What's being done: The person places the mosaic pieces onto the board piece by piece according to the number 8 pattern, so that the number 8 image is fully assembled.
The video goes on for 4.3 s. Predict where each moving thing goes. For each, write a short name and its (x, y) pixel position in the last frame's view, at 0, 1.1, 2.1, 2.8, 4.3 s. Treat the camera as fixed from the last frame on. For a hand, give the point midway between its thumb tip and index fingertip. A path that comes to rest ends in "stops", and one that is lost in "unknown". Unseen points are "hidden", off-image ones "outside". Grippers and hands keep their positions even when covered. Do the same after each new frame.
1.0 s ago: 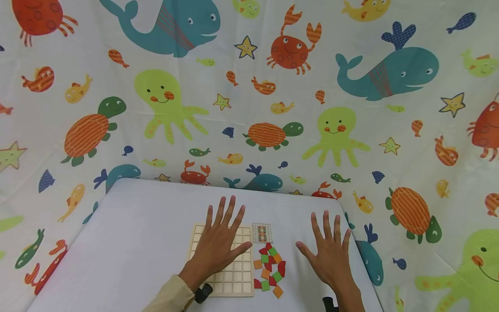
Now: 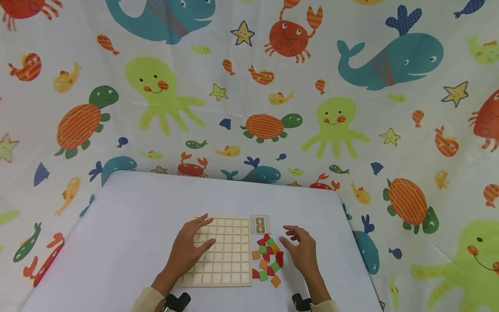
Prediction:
red quarter-circle piece: (267, 237) (267, 237) (266, 237) (263, 233) (212, 228)
left hand: (208, 231) (183, 253) stops
right hand: (278, 233) (265, 237) (262, 240) (256, 235) (208, 228)

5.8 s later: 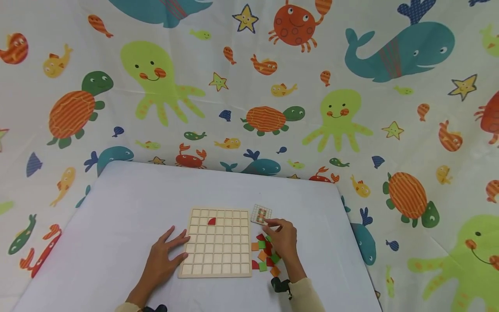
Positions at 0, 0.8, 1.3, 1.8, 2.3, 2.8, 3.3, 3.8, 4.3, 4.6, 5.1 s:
orange square piece: (254, 247) (254, 247) (254, 247) (242, 232) (225, 222) (219, 221) stops
right hand: (259, 225) (250, 246) (251, 248) (239, 232) (221, 221) (216, 220) (221, 220) (252, 227) (257, 237) (255, 238) (253, 237)

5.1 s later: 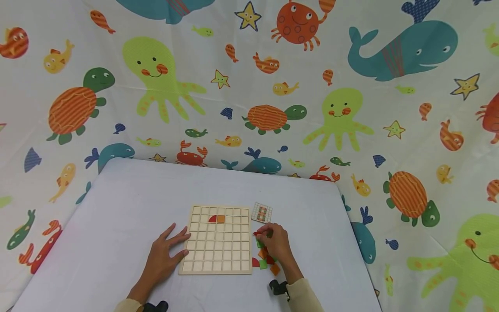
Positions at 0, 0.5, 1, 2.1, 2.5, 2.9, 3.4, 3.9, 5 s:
red quarter-circle piece: (257, 233) (256, 226) (252, 224) (238, 222) (230, 219) stops
right hand: (253, 235) (253, 228) (249, 225) (235, 221) (227, 219) (226, 220) (224, 220) (241, 218) (264, 235)

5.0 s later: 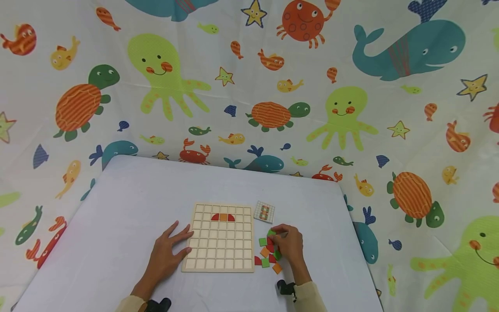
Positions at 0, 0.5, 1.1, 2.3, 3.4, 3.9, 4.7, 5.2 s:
green square piece: (271, 234) (257, 228) (226, 223) (213, 225) stops
green square piece: (263, 242) (263, 242) (263, 242) (263, 242) (263, 242) (262, 242) (254, 236) (237, 228)
right hand: (267, 234) (253, 228) (222, 222) (210, 223) (260, 234) (258, 243) (252, 236) (235, 228)

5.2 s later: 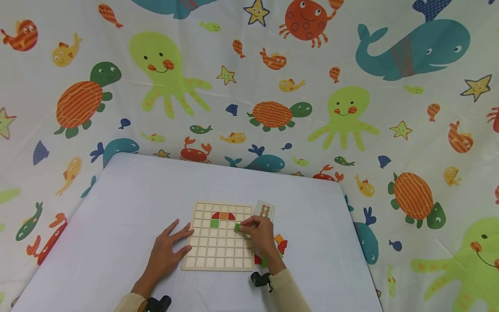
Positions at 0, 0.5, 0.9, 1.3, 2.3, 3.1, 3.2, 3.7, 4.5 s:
red quarter-circle piece: (270, 242) (270, 242) (270, 242) (270, 242) (269, 243) (265, 237) (263, 236) (258, 230) (247, 226)
right hand: (235, 227) (229, 223) (228, 224) (239, 220) (264, 243) (258, 237) (257, 237) (253, 233) (242, 227)

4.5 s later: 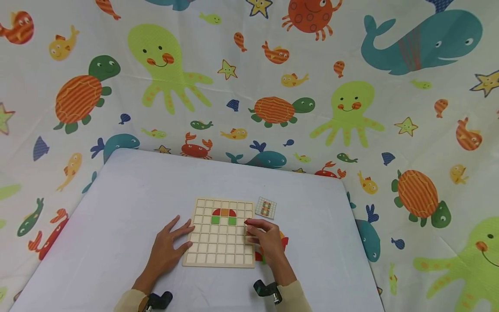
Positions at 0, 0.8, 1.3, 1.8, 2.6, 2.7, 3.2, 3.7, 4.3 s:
red quarter-circle piece: (248, 223) (230, 226) (219, 226) (214, 228) stops
right hand: (243, 224) (225, 225) (214, 227) (210, 227) (213, 228) (217, 227) (254, 226) (280, 236) (278, 242)

